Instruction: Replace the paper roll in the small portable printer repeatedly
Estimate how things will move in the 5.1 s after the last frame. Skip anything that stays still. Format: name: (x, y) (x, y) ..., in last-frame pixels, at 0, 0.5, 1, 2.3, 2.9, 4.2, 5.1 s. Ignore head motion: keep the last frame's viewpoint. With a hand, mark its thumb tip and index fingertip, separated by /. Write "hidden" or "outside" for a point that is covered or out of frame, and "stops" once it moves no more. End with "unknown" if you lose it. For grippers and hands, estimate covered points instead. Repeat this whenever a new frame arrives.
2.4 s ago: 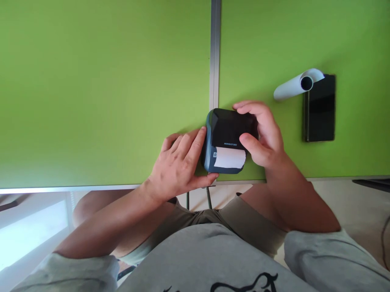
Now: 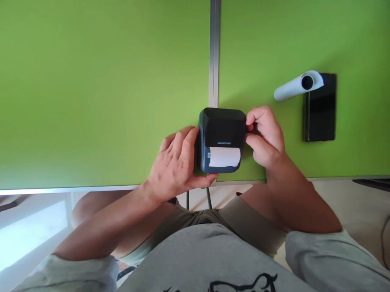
white paper roll with narrow core: (225, 157) (225, 157) (225, 157) (225, 157) (225, 157) (322, 127) (276, 116)
right hand: (244, 139)/(245, 129) (239, 136)/(238, 118) (234, 136)/(236, 116) (236, 138)/(242, 119) (242, 113)/(249, 119) (347, 129)/(299, 106) (253, 118)/(266, 122)

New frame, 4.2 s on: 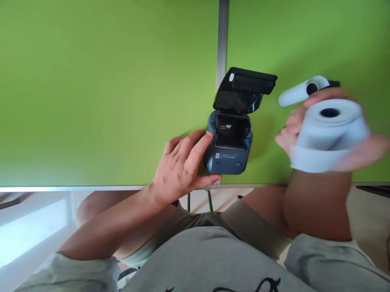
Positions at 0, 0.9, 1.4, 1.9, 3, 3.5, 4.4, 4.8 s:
white paper roll with narrow core: (330, 134) (281, 121) (270, 124) (269, 125) (268, 125) stops
thin paper roll with wide black core: (302, 92) (302, 92) (302, 92) (302, 92) (302, 92) (302, 92) (296, 94) (291, 103)
right hand: (356, 137)/(307, 113) (259, 122)/(271, 126) (256, 124)/(258, 117) (266, 137)/(267, 116) (250, 130)/(261, 115) (252, 128)/(256, 124) (287, 114)/(304, 77) (276, 111)/(289, 89)

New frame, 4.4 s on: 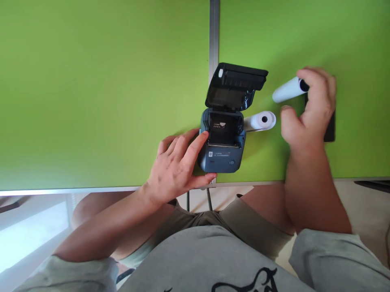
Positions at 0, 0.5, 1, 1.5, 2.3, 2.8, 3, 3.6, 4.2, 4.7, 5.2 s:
thin paper roll with wide black core: (290, 90) (286, 99) (284, 101) (282, 101) (279, 101) (311, 85) (319, 81) (315, 91) (311, 94) (317, 95) (258, 139)
right hand: (282, 111)/(297, 73) (271, 108)/(283, 86) (265, 109)/(290, 81) unknown

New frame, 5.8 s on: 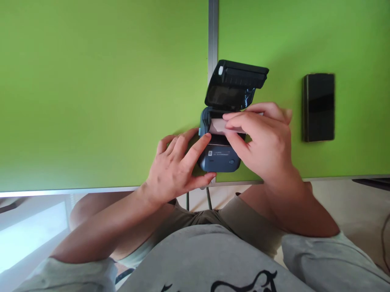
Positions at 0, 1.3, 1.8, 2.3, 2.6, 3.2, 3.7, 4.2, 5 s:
thin paper roll with wide black core: (224, 127) (226, 155) stops
left hand: (217, 175)/(208, 136) (211, 172)/(221, 155) (212, 173)/(217, 144) (212, 171)/(215, 139) (213, 170)/(213, 140) (219, 176)/(199, 124) (219, 177)/(199, 125) (218, 176)/(201, 125) (219, 178)/(201, 129)
right hand: (229, 123)/(226, 132) (292, 118)/(290, 87) unknown

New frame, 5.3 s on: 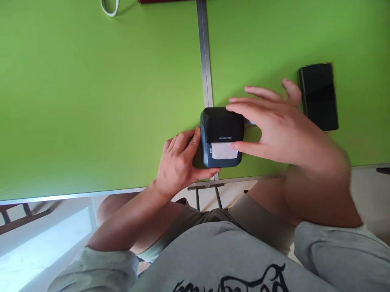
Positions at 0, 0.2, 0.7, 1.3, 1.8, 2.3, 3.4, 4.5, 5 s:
white paper roll with narrow core: (250, 123) (250, 123) (250, 123) (250, 123) (250, 123) (250, 123) (250, 123) (257, 109) (255, 107)
thin paper roll with wide black core: (224, 151) (224, 151) (224, 151) (222, 133) (221, 132) (358, 43) (279, 84) stops
left hand: (219, 170)/(201, 129) (219, 170)/(202, 129) (220, 173)/(202, 128) (221, 170)/(202, 127) (222, 171)/(205, 130) (222, 172)/(204, 129) (220, 170)/(208, 133) stops
right hand: (230, 137)/(223, 113) (231, 131)/(226, 119) (244, 105)/(242, 112) (230, 126)/(220, 120) (230, 125)/(220, 116) (362, 49)/(299, 31) (288, 96)/(295, 63) (253, 118)/(247, 102) (246, 117)/(254, 93)

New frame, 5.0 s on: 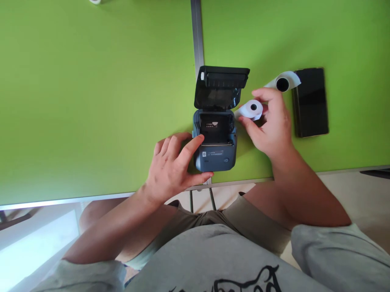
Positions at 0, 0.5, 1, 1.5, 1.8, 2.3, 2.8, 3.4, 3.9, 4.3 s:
white paper roll with narrow core: (249, 110) (266, 99) (221, 120) (220, 120) (212, 127) (213, 137) (220, 155) stops
left hand: (214, 175)/(201, 136) (214, 176)/(201, 137) (213, 176)/(202, 137) (214, 177)/(202, 137) (214, 176)/(202, 137) (212, 175)/(211, 141) (209, 174)/(213, 150) (209, 173)/(213, 150) (211, 173)/(209, 138) (211, 173)/(208, 139)
right hand: (240, 119)/(248, 96) (249, 117)/(269, 96) (218, 125)/(217, 123) (217, 126)/(215, 124) (218, 122)/(213, 131) (216, 147)/(222, 157) (241, 119)/(253, 83) (240, 118)/(233, 100) (219, 138)/(213, 117) (219, 139)/(212, 113)

